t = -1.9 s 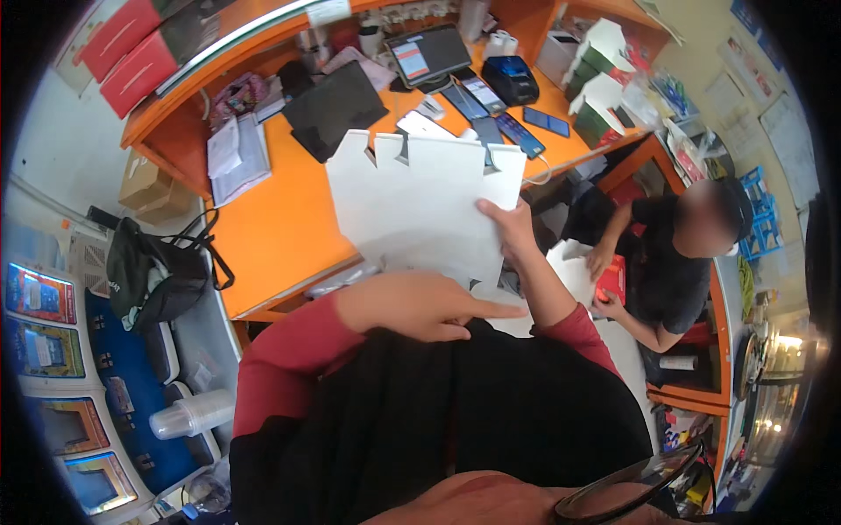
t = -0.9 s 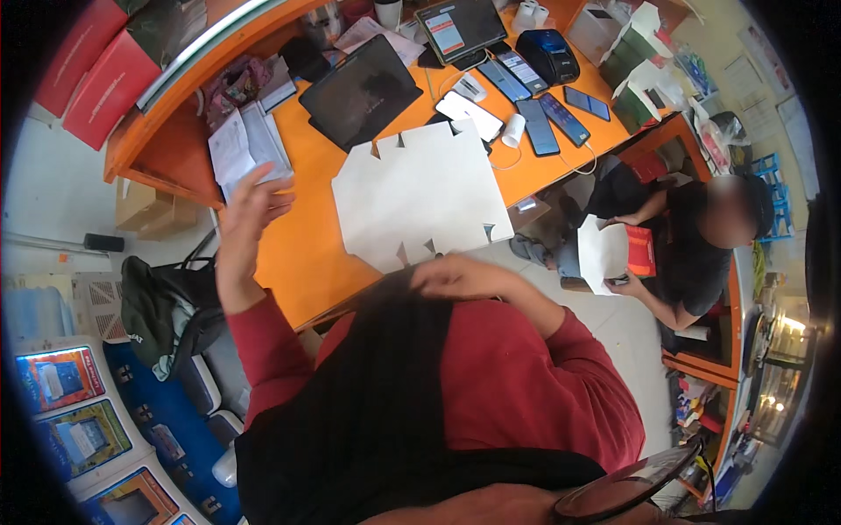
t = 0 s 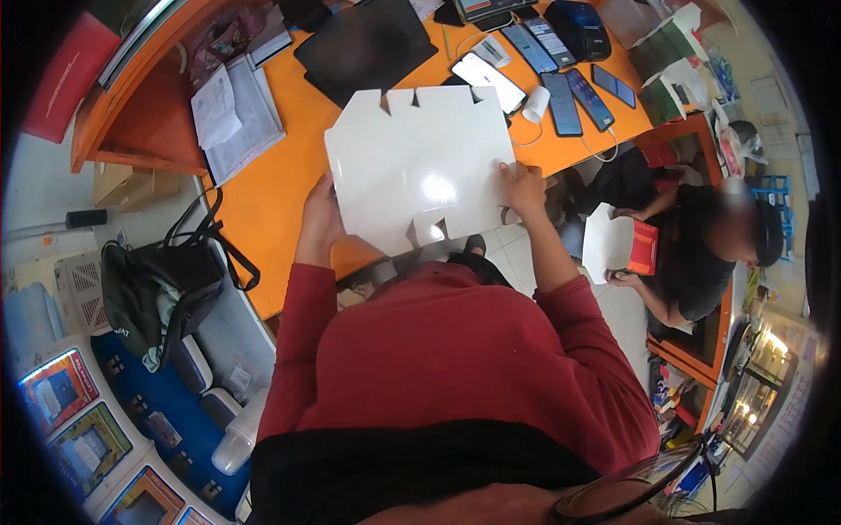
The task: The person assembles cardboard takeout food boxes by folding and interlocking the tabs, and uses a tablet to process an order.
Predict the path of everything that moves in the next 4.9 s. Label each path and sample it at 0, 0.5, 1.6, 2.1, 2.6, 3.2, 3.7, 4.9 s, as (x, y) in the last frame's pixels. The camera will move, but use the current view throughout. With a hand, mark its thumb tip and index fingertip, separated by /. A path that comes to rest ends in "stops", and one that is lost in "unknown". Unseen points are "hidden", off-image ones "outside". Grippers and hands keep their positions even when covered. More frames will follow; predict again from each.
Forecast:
stack of flat white cardboard box blanks: (420, 167) (429, 179) (441, 173) (434, 174) (436, 174) (436, 171) (434, 169) (430, 173)
left hand: (329, 171)/(347, 164) (352, 176)/(354, 166) (354, 213)/(357, 212) (352, 232)/(355, 230) (357, 239)/(355, 239) (377, 226)/(355, 237) (371, 225)/(354, 242) (368, 236)/(354, 240)
right hand: (501, 166)/(522, 159) (371, 150)/(347, 126) (375, 176)/(374, 166) (367, 189)/(341, 178) (367, 190)/(343, 180) (363, 193)/(338, 181) (357, 195)/(333, 187) (354, 196)/(330, 189)

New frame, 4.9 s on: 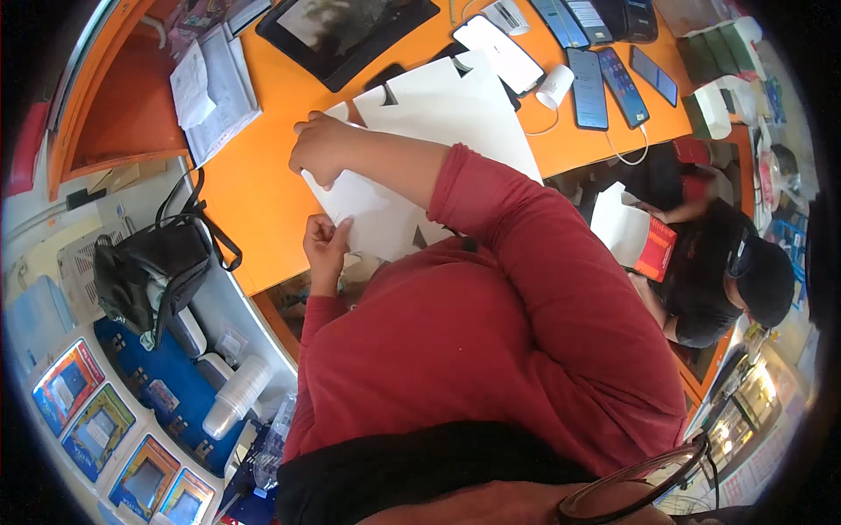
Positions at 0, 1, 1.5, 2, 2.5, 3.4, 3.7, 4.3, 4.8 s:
stack of flat white cardboard box blanks: (420, 155) (411, 161) (415, 156) (434, 226) (398, 132) (391, 165) (403, 163) stops
left hand: (349, 222)/(333, 227) (317, 225)/(321, 224) (342, 190)/(362, 180) (329, 204)/(340, 187) (272, 201)/(291, 177) (316, 187)/(335, 182) (319, 194)/(321, 188) (326, 207)/(321, 205) (334, 210)/(321, 209)
right hand: (331, 183)/(307, 174) (331, 186)/(311, 169) (317, 235)/(316, 188) (390, 233)/(371, 204) (570, 193)/(624, 177) (385, 110)/(383, 74) (340, 124)/(339, 93) (353, 183)/(320, 162) (353, 186)/(320, 165)

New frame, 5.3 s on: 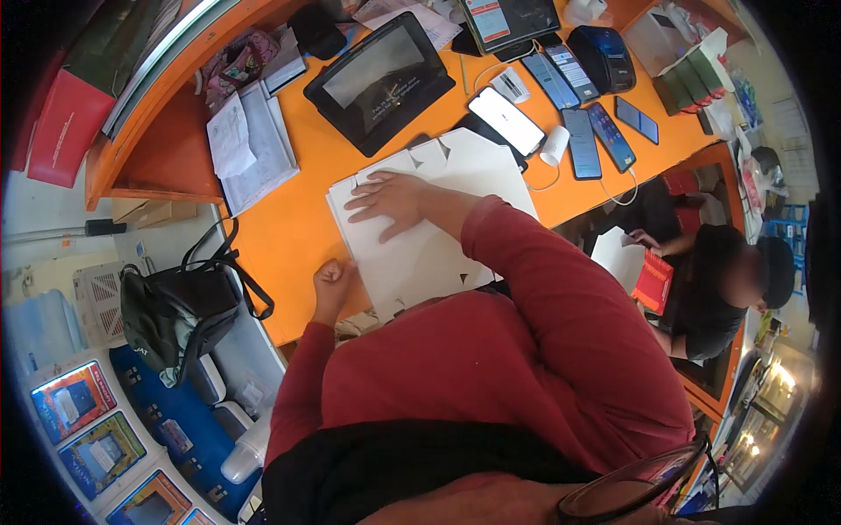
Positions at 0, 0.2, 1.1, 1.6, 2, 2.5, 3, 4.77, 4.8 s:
left hand: (352, 262)/(333, 278) (339, 253)/(327, 268) (330, 259)/(328, 273) (298, 263)/(291, 251) (325, 255)/(341, 238) (419, 269)/(424, 237) (528, 315)/(537, 276) (614, 365)/(618, 331) (609, 365)/(614, 329)
right hand: (384, 240)/(354, 220) (380, 238)/(354, 219) (335, 262)/(348, 250) (322, 262)/(319, 253) (353, 261)/(340, 252) (424, 290)/(423, 270) (522, 324)/(524, 318) (608, 362)/(611, 356) (605, 362)/(607, 356)

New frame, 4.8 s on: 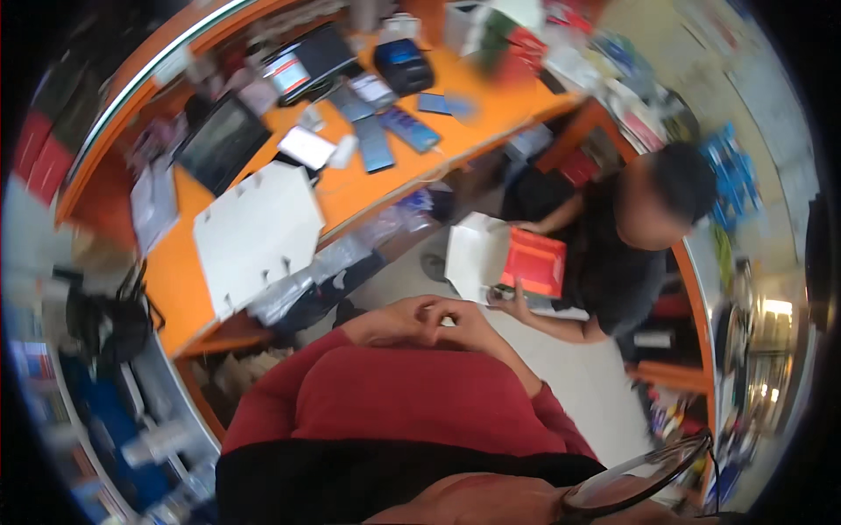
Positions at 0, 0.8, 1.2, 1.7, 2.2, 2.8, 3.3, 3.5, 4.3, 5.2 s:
stack of flat white cardboard box blanks: (259, 236) (259, 236) (259, 236) (259, 236) (259, 236) (259, 236) (259, 236) (259, 236) (260, 243) (170, 261)
left hand: (433, 340)/(447, 306) (387, 291)/(424, 271) (395, 237)/(400, 215) (390, 203)/(400, 204) (295, 95)/(275, 98) (294, 82)/(263, 93) (167, 417)/(187, 439) (127, 437)/(225, 446) (78, 392)/(76, 369) (171, 272)/(148, 253)
right hand: (427, 338)/(428, 331) (377, 292)/(383, 291) (400, 243)/(406, 239) (412, 235)/(407, 219) (481, 272)/(482, 264) (486, 277)/(488, 269) (426, 271)/(423, 263) (375, 280)/(370, 269) (313, 238)/(324, 234) (187, 271)/(190, 250)

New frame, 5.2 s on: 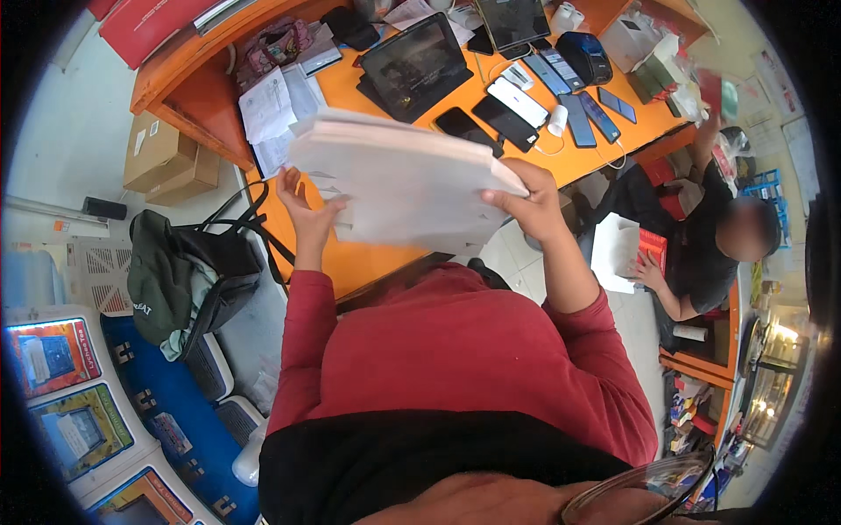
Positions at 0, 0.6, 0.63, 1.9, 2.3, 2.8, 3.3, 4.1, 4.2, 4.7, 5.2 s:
stack of flat white cardboard box blanks: (405, 181) (399, 209) (400, 200) (357, 215) (364, 217) stops
red and green takeout box with white inside: hidden hidden hidden hidden hidden hidden hidden (364, 210) (372, 249) (350, 154) (340, 152)
small white stapler: (518, 76) (518, 76) (518, 76) (418, 173) (427, 162) (427, 162) (427, 162) (427, 162) (427, 162) hidden hidden
left hand: (346, 198)/(301, 167) (341, 221)/(315, 201) (338, 221)/(312, 203) (301, 249)/(300, 255) (307, 246)/(307, 250) (301, 243)/(306, 249) (308, 240)/(308, 241) (318, 227)/(287, 213) (328, 237)/(300, 219) (260, 228)/(298, 197) (305, 217)/(288, 193)
right hand: (481, 201)/(484, 176) (458, 249)/(465, 218) (457, 241)/(464, 215) (402, 214)/(414, 203) (410, 202)/(422, 195) (406, 199)/(420, 196) (406, 197)/(416, 188) (426, 198)/(426, 180) (428, 208)/(423, 193) (450, 207)/(449, 179) (437, 252)/(428, 192)

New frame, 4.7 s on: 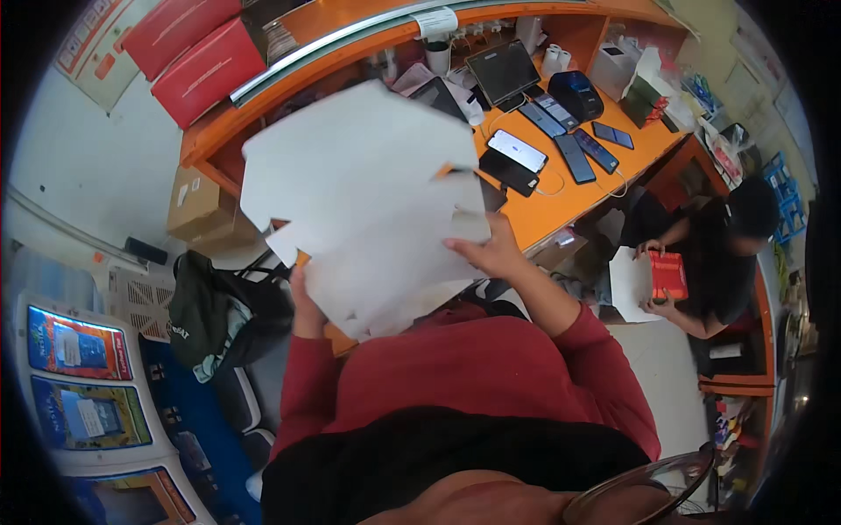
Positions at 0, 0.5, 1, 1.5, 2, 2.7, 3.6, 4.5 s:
red and green takeout box with white inside: (365, 207) (356, 206) (349, 212) (375, 259) (394, 261) (396, 257) (416, 243) (360, 195)
left hand: (292, 270)/(325, 247) (330, 261)/(317, 243) (341, 298)/(327, 277) (385, 275)/(413, 278) (421, 312)/(420, 298) (415, 296)/(414, 297) (416, 277)/(422, 277) (410, 242)/(424, 232)
right hand: (450, 247)/(449, 223) (438, 283)/(428, 234) (407, 247)/(417, 210) (389, 215)/(388, 196) (446, 309)/(433, 298) (438, 295)/(435, 291) (461, 217)/(473, 193) (422, 254)/(415, 219)

